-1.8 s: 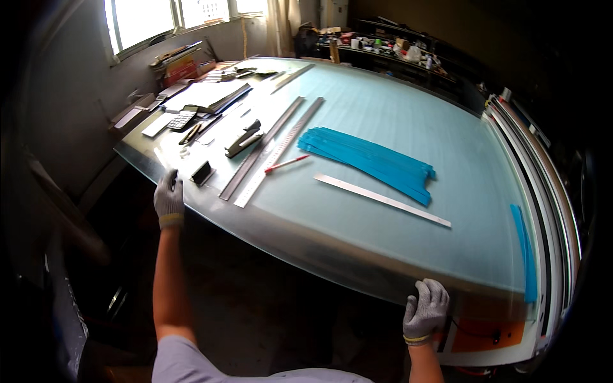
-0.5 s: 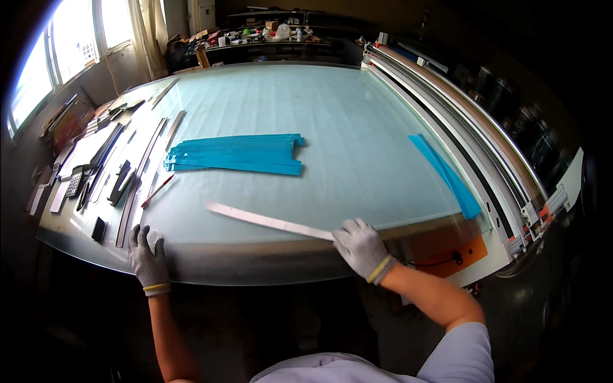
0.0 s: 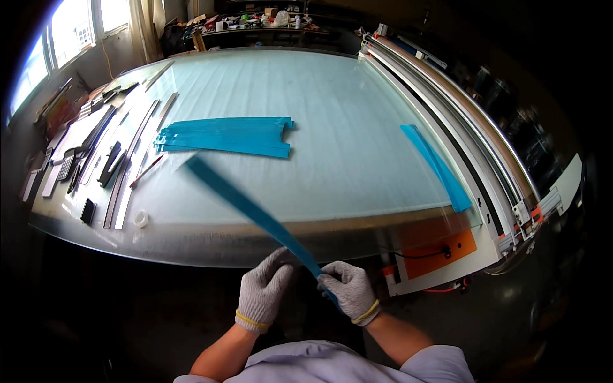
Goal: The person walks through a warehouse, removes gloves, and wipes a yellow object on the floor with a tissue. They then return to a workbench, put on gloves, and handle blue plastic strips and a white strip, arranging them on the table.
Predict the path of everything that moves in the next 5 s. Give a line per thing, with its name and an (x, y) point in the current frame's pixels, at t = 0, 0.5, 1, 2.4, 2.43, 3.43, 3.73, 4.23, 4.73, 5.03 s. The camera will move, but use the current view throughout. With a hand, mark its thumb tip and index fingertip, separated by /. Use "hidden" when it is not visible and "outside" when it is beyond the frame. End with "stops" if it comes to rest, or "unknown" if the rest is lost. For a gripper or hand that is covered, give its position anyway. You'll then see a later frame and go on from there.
blue plastic strip with white back: (273, 228) (146, 185) (168, 194) hidden hidden hidden hidden hidden hidden hidden
pile of blue plastic strips: (226, 136) (226, 136) (218, 134) (296, 180) (295, 181) (278, 196) (277, 198) (278, 199) (285, 200) (285, 200)
left hand: (284, 268)/(288, 257) (154, 237)/(157, 236) (159, 240)/(160, 234) (279, 199)/(280, 157) (279, 197)/(279, 159) (266, 242)/(257, 218) (265, 242)/(256, 211) (272, 242)/(271, 220) (280, 256)/(284, 248) (288, 258)/(293, 241)
right hand: (319, 277)/(317, 276) (274, 216)/(275, 171) (263, 147)/(269, 114) (357, 199)/(367, 165) (351, 207)/(362, 171) (353, 224)/(364, 202) (351, 225)/(360, 205) (368, 231)/(375, 220) (374, 254)/(361, 264) (362, 258)/(360, 260)

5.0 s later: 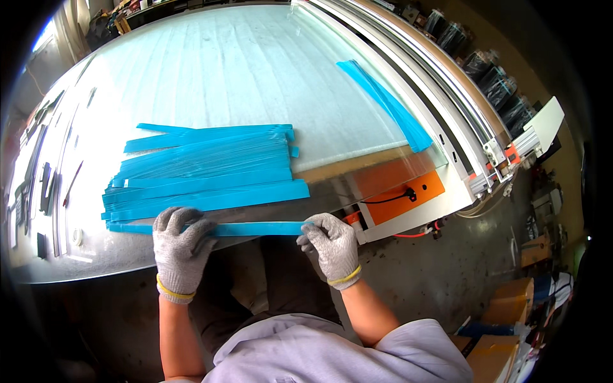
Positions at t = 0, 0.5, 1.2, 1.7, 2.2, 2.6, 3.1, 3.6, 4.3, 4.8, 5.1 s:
bundle of blue plastic strips: (216, 229) (202, 236) (200, 243) (211, 235) (205, 239) (201, 240) (200, 239) (205, 236) (207, 239) (206, 237) (196, 242)
left hand: (216, 242)/(214, 223) (225, 231)/(225, 221) (220, 248)/(220, 240) (231, 240)/(234, 230) (229, 244)/(231, 235) (222, 243)/(223, 236) (219, 244)/(221, 235) (226, 240)/(226, 234) (228, 245)/(235, 241) (226, 246)/(233, 236) (216, 248)/(220, 238)
right hand: (302, 226)/(301, 228) (297, 198)/(299, 180) (313, 224)/(308, 229) (293, 242)/(297, 235) (292, 225)/(300, 199) (316, 229)/(325, 222) (301, 232)/(305, 227) (298, 239)/(300, 233) (300, 225)/(294, 235) (301, 239)/(299, 232) (272, 214)/(276, 198)

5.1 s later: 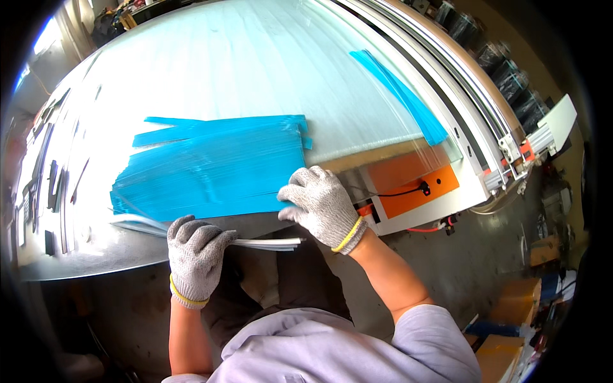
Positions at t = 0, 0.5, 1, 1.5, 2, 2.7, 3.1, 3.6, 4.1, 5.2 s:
pile of blue plastic strips: (213, 168) (193, 148) (204, 148) stops
bundle of blue plastic strips: (205, 237) (184, 218) (191, 221) (202, 236) (207, 237) (212, 242) (211, 247) (213, 246) (214, 246) (200, 197)
small white tape roll: (87, 233) (87, 233) (87, 233) (87, 233) (87, 233) (87, 233) (87, 233) (87, 233) (87, 233) (75, 243)
blue plastic strip with white back: hidden (202, 147) (218, 149) stops
left hand: (225, 243)/(230, 233) (206, 223)/(208, 214) (216, 223)/(219, 204) (236, 237)/(237, 226) (240, 241)/(235, 238) (242, 246)/(233, 240) (246, 250)/(235, 243) (247, 252)/(236, 244) (248, 252)/(237, 246) (92, 237)/(85, 226)
right hand: (284, 208)/(288, 192) (271, 139)/(270, 130) (300, 179)/(280, 158) (286, 222)/(288, 203) (291, 227)/(298, 215) (305, 239)/(324, 209) (308, 242)/(324, 222) (312, 245)/(320, 237) (312, 255)/(317, 245) (278, 231)/(281, 210)

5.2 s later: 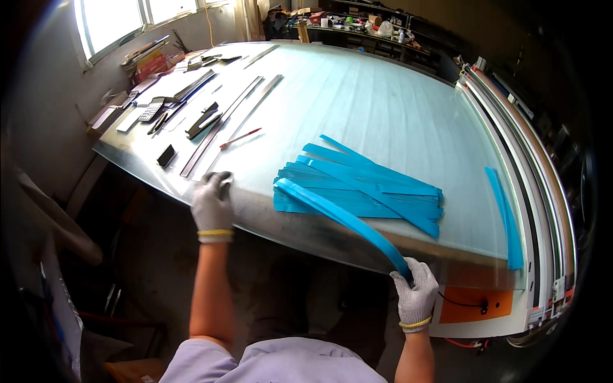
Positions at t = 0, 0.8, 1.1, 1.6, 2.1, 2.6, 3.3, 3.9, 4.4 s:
bundle of blue plastic strips: (352, 221) (391, 208) (377, 175) (432, 148) (367, 212) (365, 241) (409, 271) (452, 312) (387, 253)
small white tape roll: (215, 180) (308, 193) stops
blue plastic strip with white back: (374, 194) (374, 194) (374, 194) (374, 194) (374, 194) (374, 194) (374, 194) (374, 194) (339, 225)
left hand: (231, 187)/(231, 176) (404, 245)/(397, 216) (427, 176)/(415, 181) (475, 168)/(462, 171) (305, 136)/(316, 135) (409, 275)/(414, 259) (438, 284)/(429, 284) (464, 307)/(448, 325) (417, 246)/(406, 256)
right hand: (392, 275)/(405, 261) (386, 288)/(395, 273) (381, 280)/(395, 264) (389, 257)/(394, 243) (411, 270)/(421, 259) (425, 274)/(434, 261) (453, 283)/(460, 277) (471, 318)/(474, 284) (371, 305)/(398, 285)

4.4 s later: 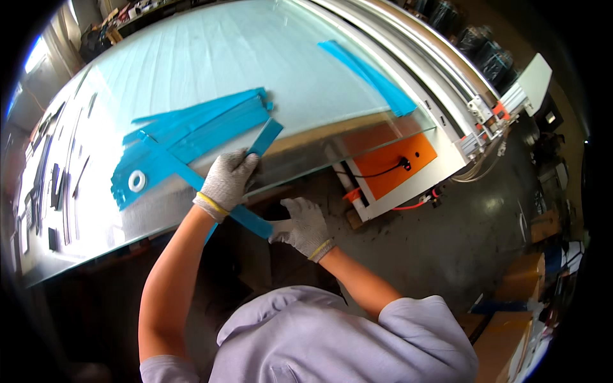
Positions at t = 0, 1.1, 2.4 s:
bundle of blue plastic strips: (232, 180) (172, 167) (233, 259)
blue plastic strip with white back: (198, 183) (235, 140) hidden
left hand: (257, 154)/(256, 170) (185, 150)/(189, 171) (277, 265)/(273, 262)
right hand: (273, 233)/(283, 199) (267, 132)/(270, 124) (313, 266)/(313, 261)

